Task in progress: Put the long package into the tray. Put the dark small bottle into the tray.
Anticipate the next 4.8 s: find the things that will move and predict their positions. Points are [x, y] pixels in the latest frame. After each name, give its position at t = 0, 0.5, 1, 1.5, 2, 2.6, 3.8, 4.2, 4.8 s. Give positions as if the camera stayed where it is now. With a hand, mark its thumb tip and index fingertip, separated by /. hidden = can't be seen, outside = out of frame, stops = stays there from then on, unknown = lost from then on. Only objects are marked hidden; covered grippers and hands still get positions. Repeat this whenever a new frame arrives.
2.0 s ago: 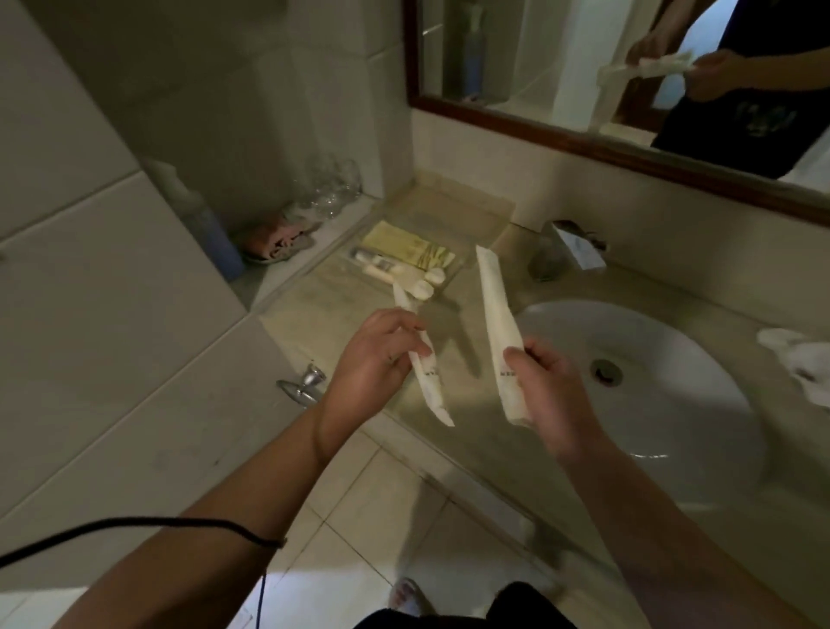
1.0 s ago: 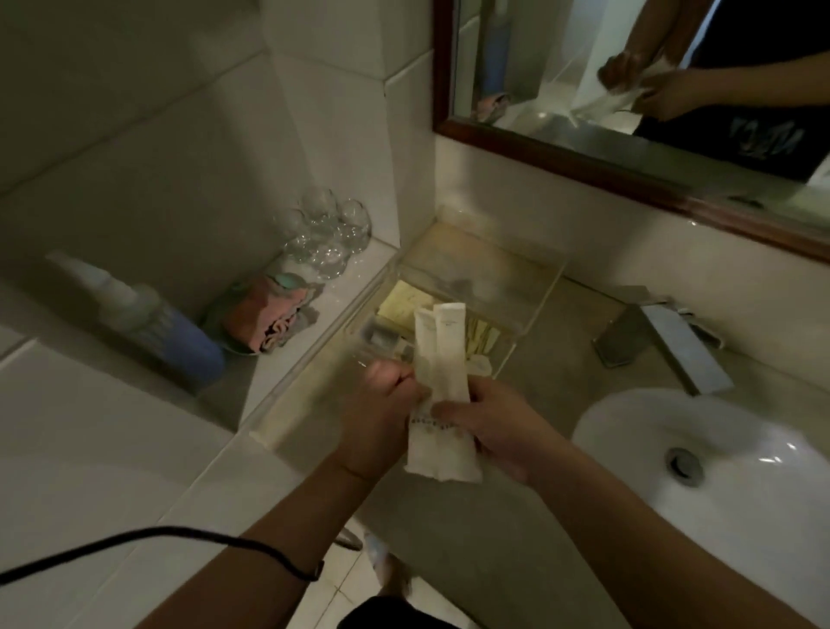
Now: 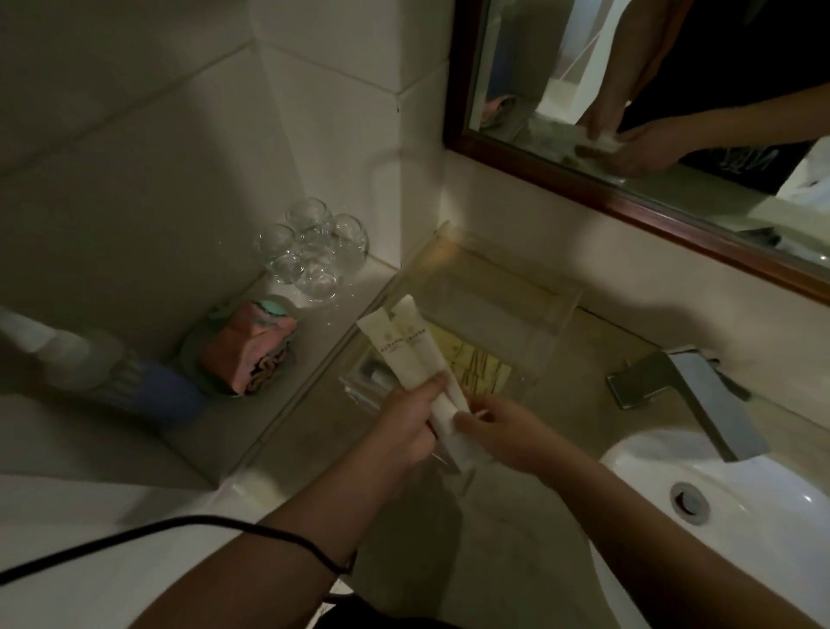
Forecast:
long white package: [410, 376] [434, 380] [436, 370] [441, 368] [442, 372] [438, 366] stops
long white package: [434, 367] [446, 368] [451, 354] [458, 352] [458, 346] stops
left hand: [451, 379]/[450, 380] [442, 373]/[443, 372] [443, 378]/[455, 389] [424, 350]/[431, 346] [430, 357]/[436, 334] [418, 358]/[419, 341] [586, 479]/[593, 458] outside outside
right hand: [453, 411]/[457, 414] [493, 381]/[489, 387] [496, 365]/[513, 372] [507, 373]/[510, 380] [504, 381]/[505, 377] [480, 396]/[484, 381] [681, 586]/[704, 562] outside outside

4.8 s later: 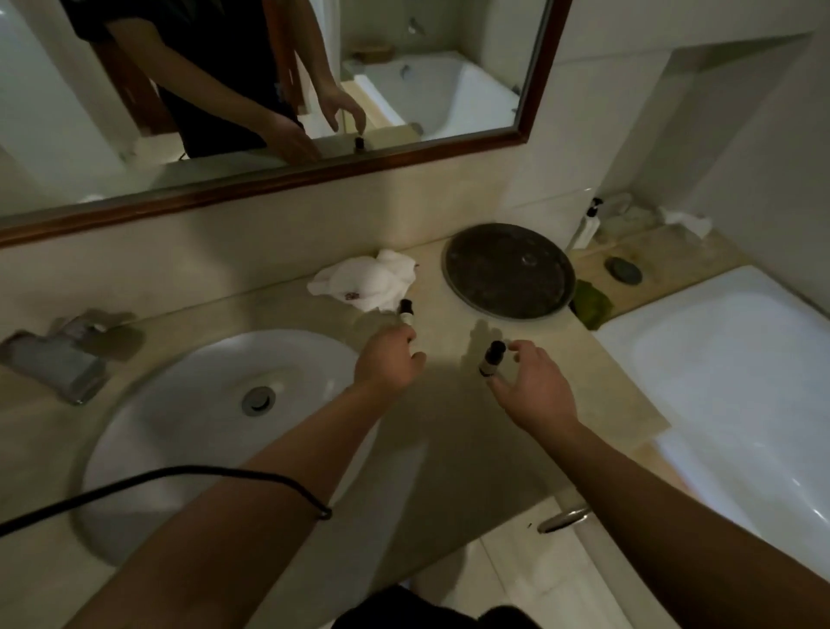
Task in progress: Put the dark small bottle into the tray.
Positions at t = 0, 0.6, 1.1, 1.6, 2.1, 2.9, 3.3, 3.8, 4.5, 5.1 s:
small dark bottle: [406, 315] [407, 313] [338, 364] outside outside outside outside outside outside outside
small dark bottle: [492, 359] [492, 350] [386, 357] outside outside outside outside outside outside outside
left hand: [421, 353]/[413, 339] [414, 314]/[402, 318] [346, 368]/[329, 345] outside outside outside outside outside outside outside
right hand: [488, 372]/[511, 346] [484, 352]/[491, 350] [381, 368]/[390, 362] outside/[28, 626] outside outside outside outside outside outside

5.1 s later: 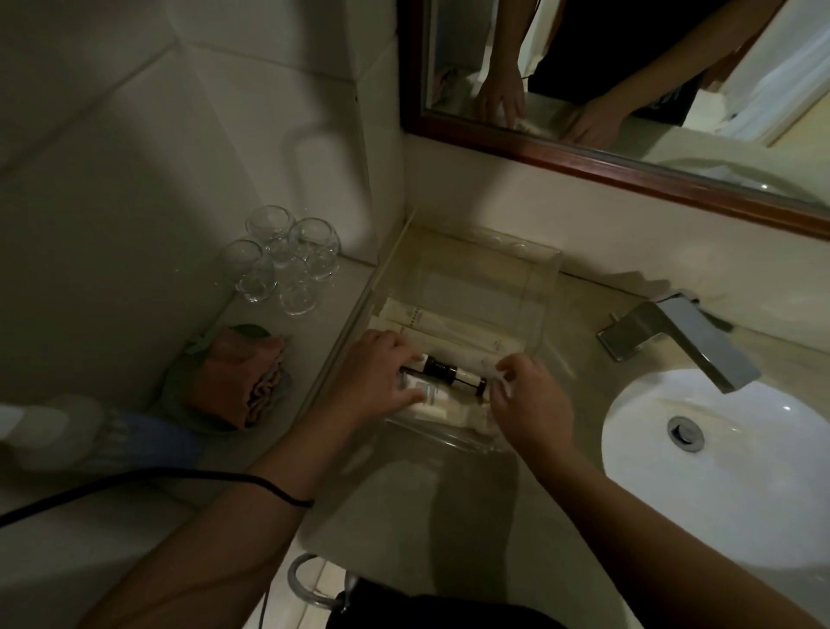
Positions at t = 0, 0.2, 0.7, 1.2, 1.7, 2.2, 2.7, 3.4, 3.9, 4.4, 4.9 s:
clear plastic tray: [438, 374] [438, 374] [438, 374] [438, 374] [438, 374] [434, 369] [439, 360] [451, 326] [455, 317] [459, 306] [461, 297]
left hand: [425, 393]/[419, 355] [415, 408]/[409, 357] [412, 388]/[400, 332] [416, 370]/[396, 327] [372, 353]/[351, 328] [345, 369]/[349, 358] [342, 364]/[351, 352] [376, 330]/[375, 311] [438, 356]/[382, 288] [425, 327]/[373, 280] [438, 329]/[375, 282]
right hand: [491, 378]/[496, 367] [505, 394]/[510, 384] [478, 414]/[486, 404] [457, 413]/[453, 404] [495, 415]/[516, 399] [503, 420]/[500, 407] [509, 409]/[499, 396] [508, 372]/[531, 355] [484, 384]/[520, 354] [485, 372]/[516, 354] [490, 363]/[513, 355]

